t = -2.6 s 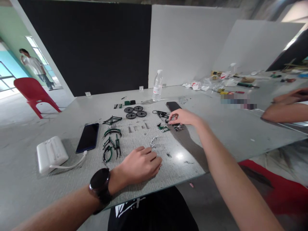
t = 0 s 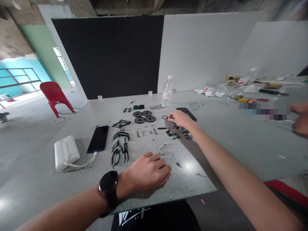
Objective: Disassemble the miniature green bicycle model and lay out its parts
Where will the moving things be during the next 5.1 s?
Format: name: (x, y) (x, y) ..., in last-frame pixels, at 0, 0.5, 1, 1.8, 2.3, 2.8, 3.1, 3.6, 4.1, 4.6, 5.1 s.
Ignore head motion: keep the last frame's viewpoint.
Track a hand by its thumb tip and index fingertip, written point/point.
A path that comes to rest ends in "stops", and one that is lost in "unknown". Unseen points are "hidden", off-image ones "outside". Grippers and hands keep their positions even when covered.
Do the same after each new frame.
left hand: (168, 173)/(163, 172) (168, 173)/(164, 172) (168, 173)/(164, 172) (169, 173)/(163, 172) (169, 173)/(163, 172) (169, 173)/(164, 172) (169, 173)/(163, 172) (169, 170)/(162, 169) (145, 133)/(144, 136) (142, 133)/(143, 136) (165, 159)/(166, 154)

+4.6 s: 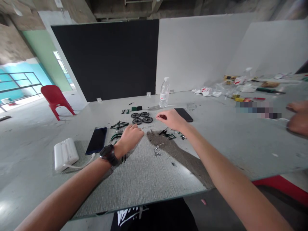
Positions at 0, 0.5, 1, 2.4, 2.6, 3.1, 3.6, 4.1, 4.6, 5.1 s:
left hand: (139, 133)/(140, 137) (161, 159)/(162, 154) (155, 151)/(161, 148) (153, 150)/(159, 146) (153, 150)/(158, 146) (163, 154)/(158, 142) (161, 156)/(153, 144) (135, 150)/(129, 147) (138, 142)/(128, 136) (139, 140)/(129, 135)
right hand: (158, 117)/(156, 120) (160, 118)/(159, 120) (164, 122)/(163, 123) (166, 125)/(163, 125) (164, 126)/(163, 126) (160, 139)/(160, 137) (157, 122)/(158, 124) (161, 120)/(158, 120) stops

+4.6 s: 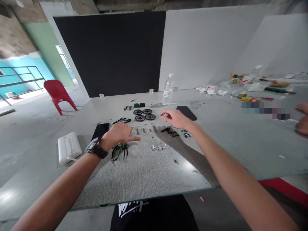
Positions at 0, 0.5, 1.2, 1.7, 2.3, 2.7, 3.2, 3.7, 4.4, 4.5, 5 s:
left hand: (141, 139)/(130, 133) (142, 137)/(131, 131) (142, 136)/(131, 134) (142, 136)/(130, 134) (176, 151)/(168, 135) (180, 153)/(170, 138) (160, 148)/(154, 142) (146, 142)/(143, 145) (141, 142)/(141, 145) (146, 147)/(142, 150) (152, 152)/(143, 152)

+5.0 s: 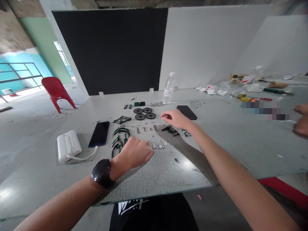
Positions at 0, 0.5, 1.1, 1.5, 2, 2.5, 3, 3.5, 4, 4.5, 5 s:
left hand: (153, 150)/(144, 150) (134, 136)/(136, 138) (139, 147)/(134, 143) (138, 141)/(131, 135) (140, 141)/(131, 134) (141, 139)/(133, 127) (142, 140)/(132, 131) stops
right hand: (162, 118)/(161, 119) (162, 118)/(161, 119) (162, 118)/(161, 119) (162, 118)/(161, 119) (162, 119)/(160, 120) (162, 118)/(161, 120) (162, 119)/(161, 120) (162, 119)/(160, 120) (162, 119)/(161, 120) (162, 119)/(161, 120) (168, 115)/(167, 116)

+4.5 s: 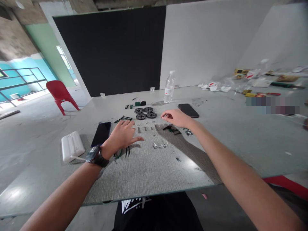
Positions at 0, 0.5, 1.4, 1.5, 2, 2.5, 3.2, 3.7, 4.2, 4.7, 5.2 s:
left hand: (144, 139)/(133, 133) (145, 140)/(134, 132) (165, 168)/(163, 153) (165, 168)/(163, 153) (166, 167)/(163, 154) (165, 165)/(164, 152) stops
right hand: (163, 118)/(162, 119) (168, 114)/(168, 115) (172, 118)/(172, 119) (173, 117)/(172, 118) (174, 120)/(173, 119) (171, 123)/(171, 124) (175, 123)/(177, 123) (169, 128)/(169, 127) (170, 126)/(170, 126) (173, 125)/(174, 124) (173, 129)/(174, 127)

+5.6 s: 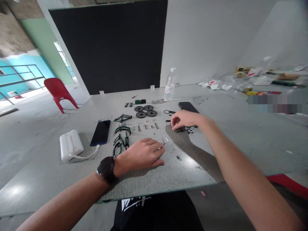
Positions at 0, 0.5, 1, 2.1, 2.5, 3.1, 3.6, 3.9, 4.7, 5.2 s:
right hand: (173, 130)/(174, 128) (172, 131)/(174, 131) (163, 120)/(165, 120) (143, 120)/(138, 118) (148, 119)/(144, 123) (147, 121)/(142, 124) (147, 122)/(142, 123) (147, 122)/(142, 123) (147, 121)/(143, 123) (179, 111)/(177, 111)

